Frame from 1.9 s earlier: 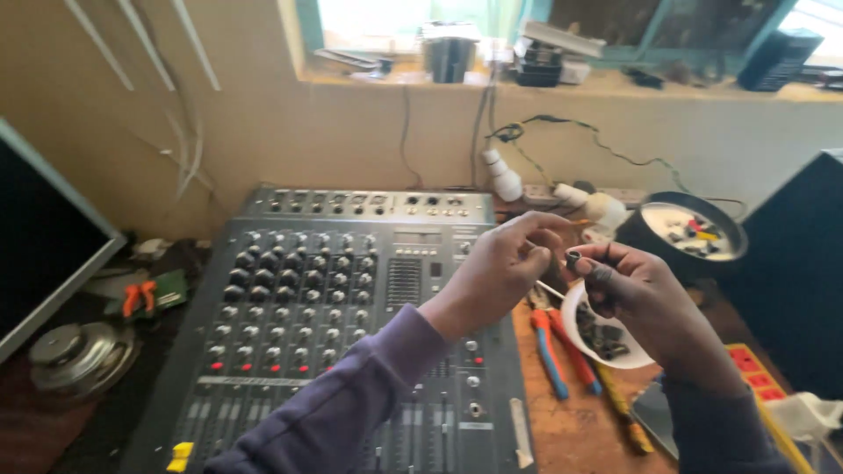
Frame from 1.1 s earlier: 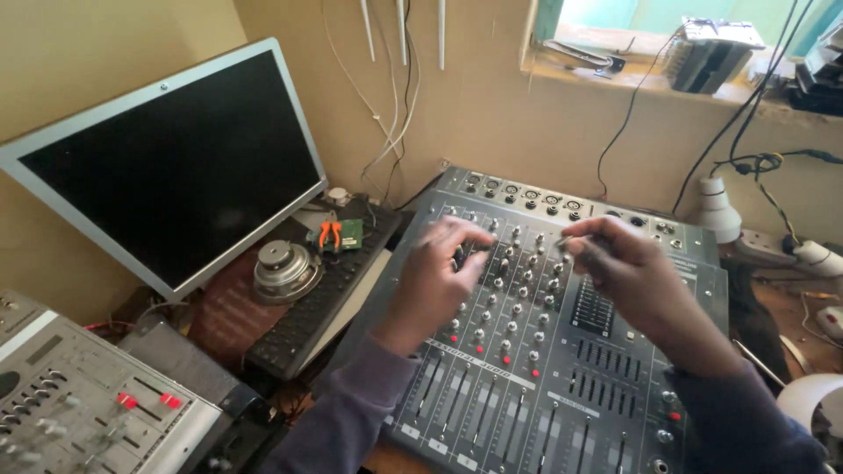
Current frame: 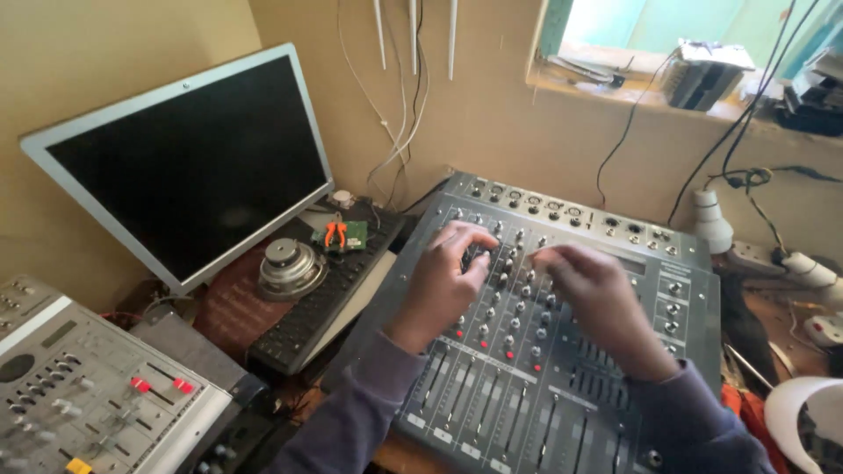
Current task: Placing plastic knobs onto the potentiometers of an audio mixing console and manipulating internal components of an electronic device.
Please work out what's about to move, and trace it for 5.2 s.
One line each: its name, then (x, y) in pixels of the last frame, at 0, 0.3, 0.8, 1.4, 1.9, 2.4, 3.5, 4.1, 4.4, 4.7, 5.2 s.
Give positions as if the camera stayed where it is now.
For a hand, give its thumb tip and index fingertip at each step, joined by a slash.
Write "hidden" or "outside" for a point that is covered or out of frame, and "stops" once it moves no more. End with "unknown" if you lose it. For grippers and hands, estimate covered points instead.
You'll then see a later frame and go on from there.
black plastic knob: hidden hidden (570, 263) (524, 241) (515, 250) hidden hidden hidden hidden hidden hidden
black plastic knob: hidden hidden hidden hidden hidden hidden (621, 265) (552, 245) (535, 261) (535, 266) hidden
left hand: (483, 259)/(495, 247) (590, 292)/(587, 254) (562, 263)/(569, 260) (494, 222)/(502, 215) (507, 243)/(509, 241) (514, 245)/(514, 245) (617, 274)/(620, 253) (541, 252)/(546, 223) (520, 262)/(525, 245) (525, 268)/(527, 249) (583, 274)/(585, 261)
right hand: (545, 256)/(533, 254) (595, 231)/(546, 248) (601, 271)/(580, 249) (530, 247)/(527, 235) (525, 256)/(516, 246) (544, 231)/(534, 228) (636, 232)/(595, 224) (559, 244)/(566, 239) (544, 256)/(547, 248) (538, 265)/(542, 252) (618, 225)/(573, 232)

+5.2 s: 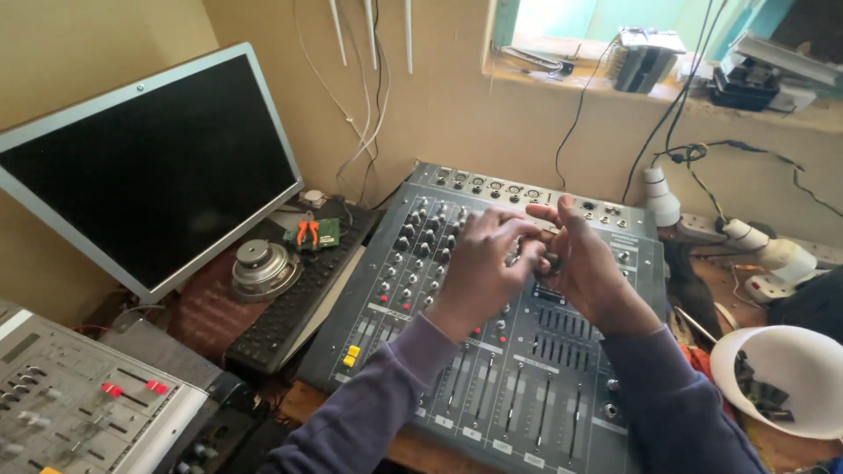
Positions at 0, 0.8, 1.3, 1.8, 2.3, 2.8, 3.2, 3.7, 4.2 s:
black plastic knob: hidden (527, 231) (518, 234) (499, 236) (491, 255) (494, 257) hidden hidden hidden
black plastic knob: hidden hidden hidden hidden hidden hidden (521, 244) (541, 244) (492, 252)
left hand: (536, 246)/(537, 233) (520, 229)/(526, 226) (522, 245)/(512, 233) (437, 209)/(437, 202) (446, 216)/(448, 210) (448, 218)/(451, 213) (513, 253)/(516, 240) (538, 249)/(539, 234) (456, 214)/(457, 206)
right hand: (566, 199)/(529, 210) (540, 234)/(524, 222) (524, 239)/(521, 223) (498, 234)/(493, 225) (501, 254)/(492, 250) (499, 254)/(490, 250) (556, 218)/(541, 207) (562, 240)/(544, 216) (498, 255)/(485, 242)

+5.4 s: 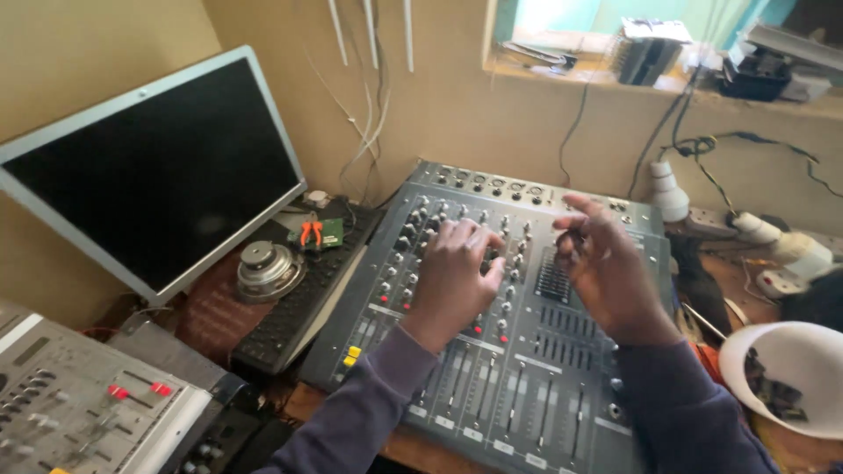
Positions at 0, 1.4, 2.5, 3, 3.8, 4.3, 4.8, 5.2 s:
black plastic knob: hidden (528, 230) (521, 246) hidden hidden hidden hidden hidden
left hand: (498, 264)/(498, 248) (516, 232)/(527, 212) (505, 250)/(510, 233) (544, 246)/(582, 214) (786, 357)/(778, 316) (787, 364)/(781, 334) (774, 344)/(768, 337) (787, 345)/(754, 344)
right hand: (588, 221)/(569, 197) (535, 234)/(527, 220) (527, 252)/(523, 243) (534, 259)/(528, 239) outside/(822, 359) (787, 384)/(779, 375) (755, 362)/(736, 341) (784, 351)/(764, 346)

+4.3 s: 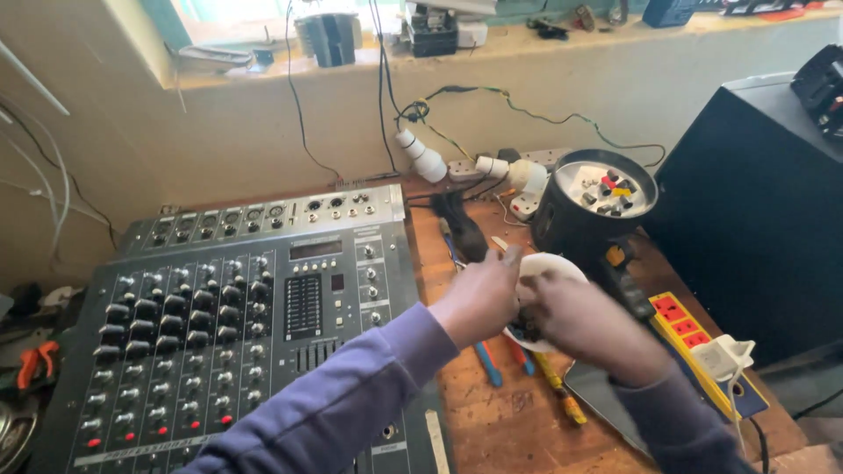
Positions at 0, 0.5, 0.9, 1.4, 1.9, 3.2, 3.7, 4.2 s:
black plastic knob: hidden hidden hidden hidden (555, 285) (567, 267) hidden hidden
left hand: (518, 294)/(511, 267) (506, 280)/(505, 273) (513, 278)/(499, 283) (505, 278)/(502, 274) (504, 279)/(504, 265) (520, 282)/(517, 269) (516, 273)/(533, 242) (516, 278)/(532, 247)
right hand: (525, 309)/(523, 301) (493, 306)/(485, 287) (517, 281)/(506, 281) (544, 273)/(521, 273) (558, 302)/(558, 250) (578, 265)/(564, 242) (601, 271)/(590, 254) (590, 295)/(556, 266)

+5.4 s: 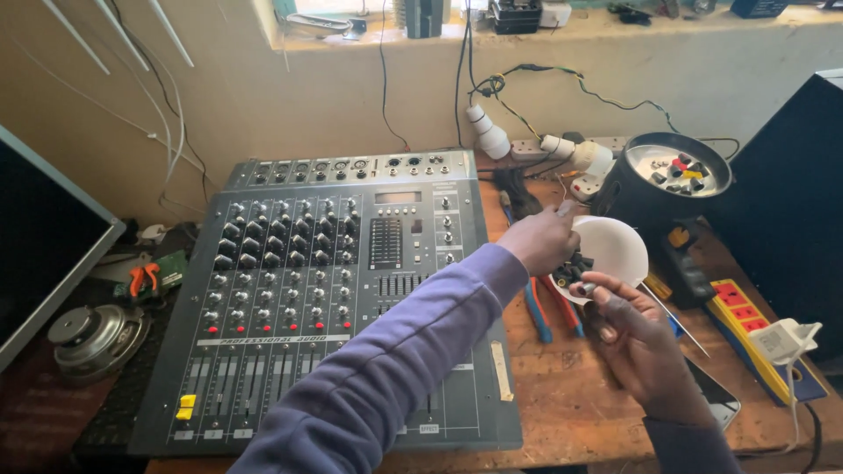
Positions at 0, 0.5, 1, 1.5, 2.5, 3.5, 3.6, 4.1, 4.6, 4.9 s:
black plastic knob: (586, 288) (627, 275) hidden hidden hidden hidden hidden hidden hidden hidden
left hand: (573, 231)/(576, 215) (575, 235)/(577, 211) (585, 235)/(598, 213) (588, 238)/(600, 213) (581, 234)/(585, 207) (573, 236)/(585, 220) (569, 238)/(574, 232) (572, 236)/(581, 210) (581, 229)/(570, 221) (568, 240)/(559, 240)
right hand: (600, 295)/(585, 279) (636, 280)/(622, 269) (594, 256)/(579, 257) (592, 270)/(578, 261) (562, 273)/(565, 267) (570, 252)/(573, 255) (565, 253)/(572, 252) (562, 260)/(571, 253) (580, 259)/(577, 241) (652, 246)/(622, 227)

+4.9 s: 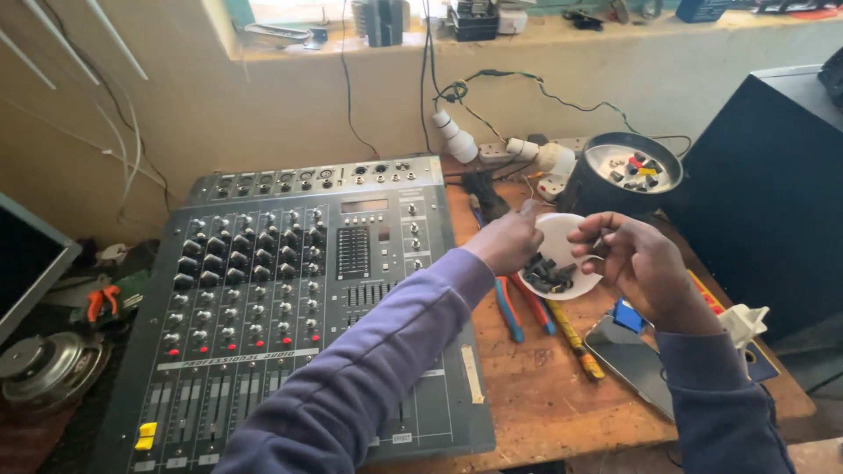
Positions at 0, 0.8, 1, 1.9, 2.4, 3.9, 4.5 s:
left hand: (534, 239)/(526, 239) (535, 239)/(527, 237) (532, 238)/(525, 237) (538, 235)/(534, 220) (533, 235)/(532, 233) (633, 152)/(641, 135) (647, 147)/(646, 127)
right hand: (608, 241)/(580, 225) (547, 268)/(545, 260) (542, 276)/(541, 266) (542, 267)/(537, 264) (583, 241)/(565, 224) (662, 152)/(667, 138) (679, 151)/(673, 134)

